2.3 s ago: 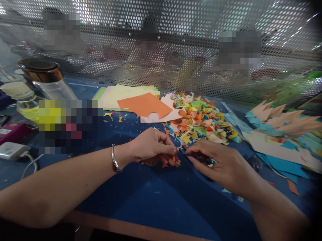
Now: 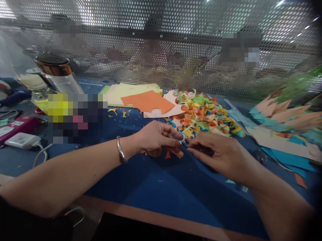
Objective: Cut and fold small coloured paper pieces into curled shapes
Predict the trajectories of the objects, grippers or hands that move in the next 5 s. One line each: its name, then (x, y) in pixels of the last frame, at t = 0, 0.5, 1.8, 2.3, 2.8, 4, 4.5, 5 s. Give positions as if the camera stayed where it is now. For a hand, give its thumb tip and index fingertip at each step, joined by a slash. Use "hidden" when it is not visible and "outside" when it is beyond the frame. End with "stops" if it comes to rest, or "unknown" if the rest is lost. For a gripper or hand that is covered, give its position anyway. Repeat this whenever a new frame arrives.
small folded paper piece: (184, 143) (183, 144) (185, 143) (183, 141) (174, 130) (184, 138) stops
left hand: (190, 149)/(181, 141) (183, 148)/(179, 140) (183, 146)/(181, 140) (182, 146)/(181, 135) (172, 131)/(170, 122) (182, 142)/(180, 135) (182, 141)/(178, 135) (183, 140)/(180, 136)
right hand: (190, 147)/(191, 152) (188, 147)/(190, 152) (188, 149)/(193, 152) (188, 146)/(193, 150) (195, 142)/(199, 146) (189, 140)/(192, 145) stops

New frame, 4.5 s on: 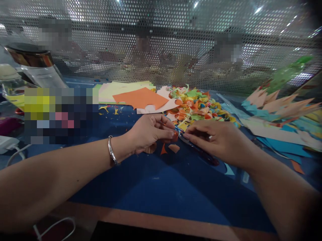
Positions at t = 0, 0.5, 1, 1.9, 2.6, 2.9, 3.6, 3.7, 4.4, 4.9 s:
left hand: (177, 136)/(172, 129) (178, 134)/(174, 131) (181, 132)/(178, 128) (188, 130)/(178, 129) (184, 135)/(176, 131) (184, 138)/(176, 130) (185, 130)/(174, 124) (186, 130)/(174, 122) (193, 139)/(171, 119) (191, 139)/(170, 120)
right hand: (184, 135)/(188, 140) (184, 135)/(186, 141) (185, 133)/(187, 141) (185, 133)/(185, 139) (185, 134)/(183, 138) (184, 136)/(182, 140) (188, 130)/(188, 136) (189, 130)/(188, 134) (186, 131)/(185, 136) (184, 132)/(184, 138)

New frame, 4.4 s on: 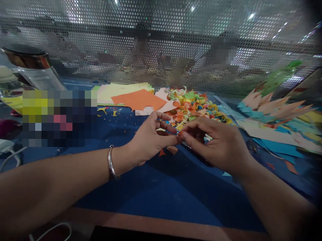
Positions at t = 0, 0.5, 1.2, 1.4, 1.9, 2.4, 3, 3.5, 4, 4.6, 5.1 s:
rounded orange and peach paper cutout: (173, 150) (173, 150) (173, 150) (173, 150) (173, 150) (173, 150) (174, 150) (174, 135) (178, 148) stops
left hand: (191, 141)/(169, 121) (189, 141)/(168, 122) (179, 139)/(166, 121) (183, 144)/(167, 120) (178, 144)/(169, 120) (176, 144)/(170, 127) (168, 156)/(173, 154) (168, 137)/(174, 140) (178, 136)/(173, 128) (173, 142)/(178, 133) (176, 146)/(178, 125)
right hand: (184, 133)/(184, 138) (182, 134)/(182, 140) (181, 135)/(180, 138) (180, 137)/(177, 138) (181, 137)/(180, 141) (180, 138)/(180, 142) (182, 136)/(182, 141) (184, 136)/(179, 136) (183, 134)/(187, 140) (181, 142)/(180, 145) (181, 143)/(179, 143)

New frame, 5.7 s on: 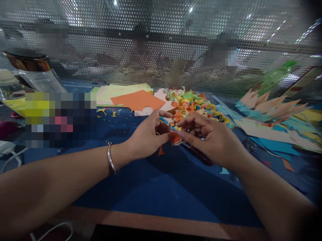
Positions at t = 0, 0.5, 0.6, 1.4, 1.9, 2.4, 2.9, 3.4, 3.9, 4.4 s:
small folded paper piece: (177, 133) (178, 129) (178, 129) (180, 128) (183, 132) (184, 132) (185, 133) (184, 134) (179, 136) (177, 140)
rounded orange and peach paper cutout: (175, 139) (173, 129) (173, 129) (175, 128) (179, 132) (182, 132) (182, 135) (180, 135) (177, 136) (174, 141)
left hand: (177, 138)/(171, 119) (173, 128)/(166, 117) (173, 129)/(166, 118) (175, 128)/(167, 121) (180, 136)/(172, 123) (184, 132)/(170, 123) (183, 136)/(171, 125) (182, 133)/(173, 128) (179, 135)/(172, 131) (177, 136)/(172, 127)
right hand: (176, 133)/(178, 129) (176, 132)/(178, 125) (176, 132)/(177, 125) (178, 131)/(177, 127) (178, 134)/(179, 134) (181, 133)/(182, 138) (180, 135)/(181, 139) (180, 136)/(181, 140) (181, 137)/(179, 141) (178, 142)/(176, 146)

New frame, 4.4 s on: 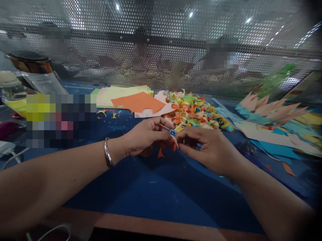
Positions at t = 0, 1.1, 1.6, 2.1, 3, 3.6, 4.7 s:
small folded paper piece: (176, 142) (177, 145) (177, 140) (180, 137) (183, 135) stops
rounded orange and peach paper cutout: (174, 143) (174, 146) (175, 143) (177, 139) (180, 135) stops
left hand: (176, 139)/(172, 129) (173, 136)/(169, 126) (177, 139)/(169, 126) (173, 129)/(168, 125) (170, 135)/(175, 134) stops
right hand: (177, 145)/(176, 148) (178, 146)/(175, 147) (179, 144)/(176, 143) (182, 139)/(181, 140) (182, 135)/(183, 136) stops

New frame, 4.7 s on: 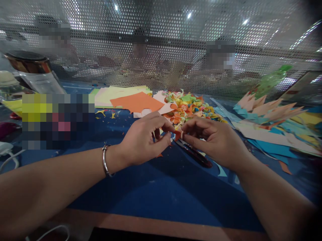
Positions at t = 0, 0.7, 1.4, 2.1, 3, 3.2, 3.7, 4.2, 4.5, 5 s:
small folded paper piece: (181, 135) (179, 135) (176, 135) (175, 136) (174, 137) stops
rounded orange and peach paper cutout: (178, 135) (176, 135) (174, 136) (173, 135) (172, 137) stops
left hand: (169, 135)/(173, 134) (172, 140)/(173, 136) (172, 138)/(171, 137) (167, 138)/(172, 139) (167, 138)/(169, 141) (168, 139)/(170, 139) (166, 140)/(169, 140) (167, 138)/(170, 139) (167, 139)/(168, 141) (167, 141)/(167, 140)
right hand: (180, 136)/(181, 136) (180, 138)/(180, 139) (178, 137)/(176, 138) (178, 136)/(176, 140) (178, 138)/(175, 143) (177, 137)/(174, 142) (175, 137)/(173, 142) (176, 137)/(173, 142) (175, 136)/(173, 142) (176, 137)/(176, 144)

